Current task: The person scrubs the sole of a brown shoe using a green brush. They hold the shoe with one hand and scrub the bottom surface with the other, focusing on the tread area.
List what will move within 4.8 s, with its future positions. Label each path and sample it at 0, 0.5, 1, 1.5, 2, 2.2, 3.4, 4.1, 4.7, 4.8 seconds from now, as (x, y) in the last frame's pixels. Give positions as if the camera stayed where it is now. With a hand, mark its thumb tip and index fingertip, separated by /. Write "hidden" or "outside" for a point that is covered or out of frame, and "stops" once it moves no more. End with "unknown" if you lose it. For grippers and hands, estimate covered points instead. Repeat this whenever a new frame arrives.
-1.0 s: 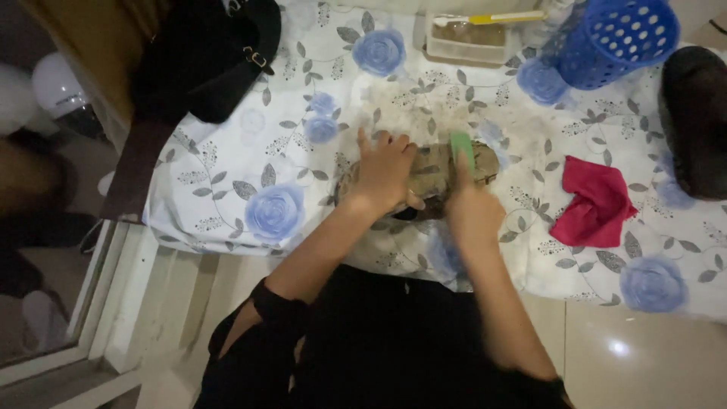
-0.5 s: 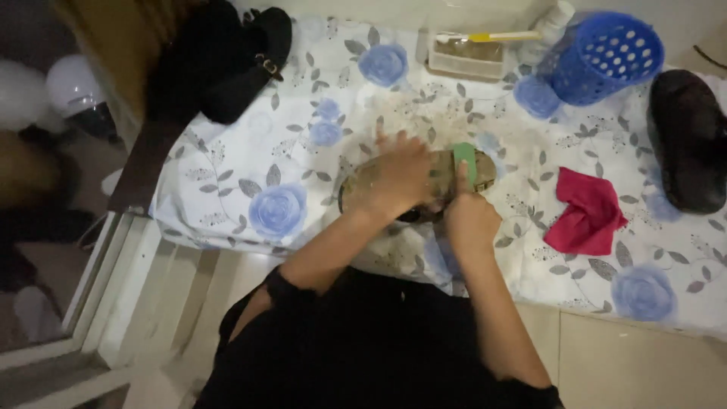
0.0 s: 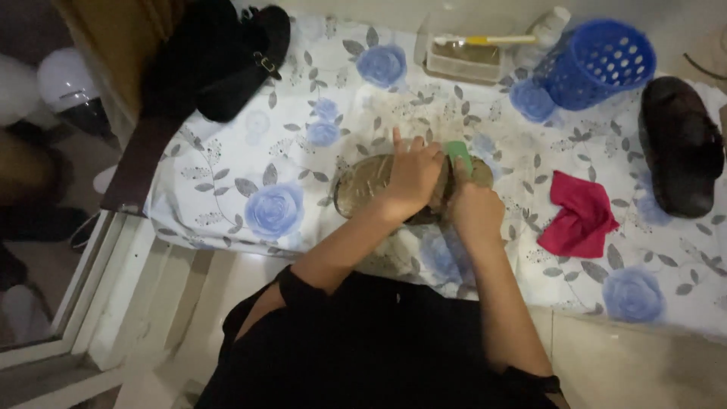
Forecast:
green scrub brush: (459, 161) (458, 159) (476, 192) (485, 214) (495, 209) (494, 173) (480, 205) (482, 199) (502, 196) (502, 204)
left hand: (430, 166)/(435, 161) (420, 183)/(437, 157) (426, 176)/(436, 159) (438, 195)/(441, 158) (450, 215)/(443, 159) (442, 211)/(442, 158) (448, 208)/(437, 166) (452, 196)/(437, 157) (452, 203)/(434, 159) (453, 204)/(433, 159)
right hand: (453, 199)/(455, 154) (458, 186)/(453, 157) (477, 230)/(472, 197) (485, 244)/(481, 223) (487, 237)/(489, 208) (489, 205)/(490, 180) (467, 247)/(481, 214) (468, 238)/(476, 217) (495, 224)/(502, 203) (491, 234)/(504, 212)

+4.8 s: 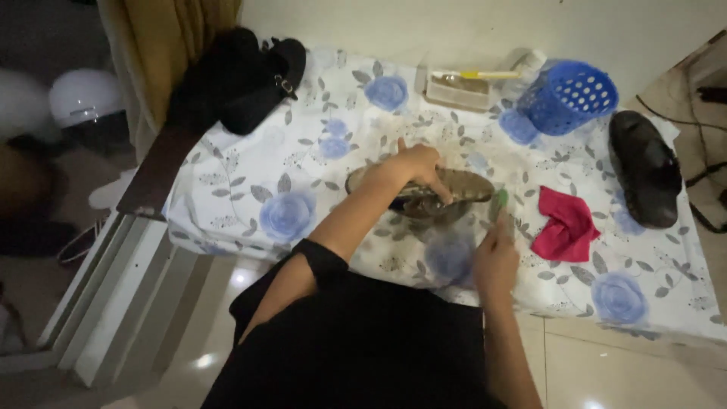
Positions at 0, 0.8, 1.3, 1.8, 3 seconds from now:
green scrub brush: (500, 207) (480, 172) (481, 175) (476, 185) (453, 204)
left hand: (456, 205)/(435, 168) (444, 212)/(436, 177) (449, 215)/(437, 175) (439, 201)/(438, 170) (416, 209)/(416, 176)
right hand: (491, 233)/(501, 215) (474, 188)/(472, 173) (486, 196)/(479, 184) (476, 212)/(475, 208) (445, 237)/(448, 210)

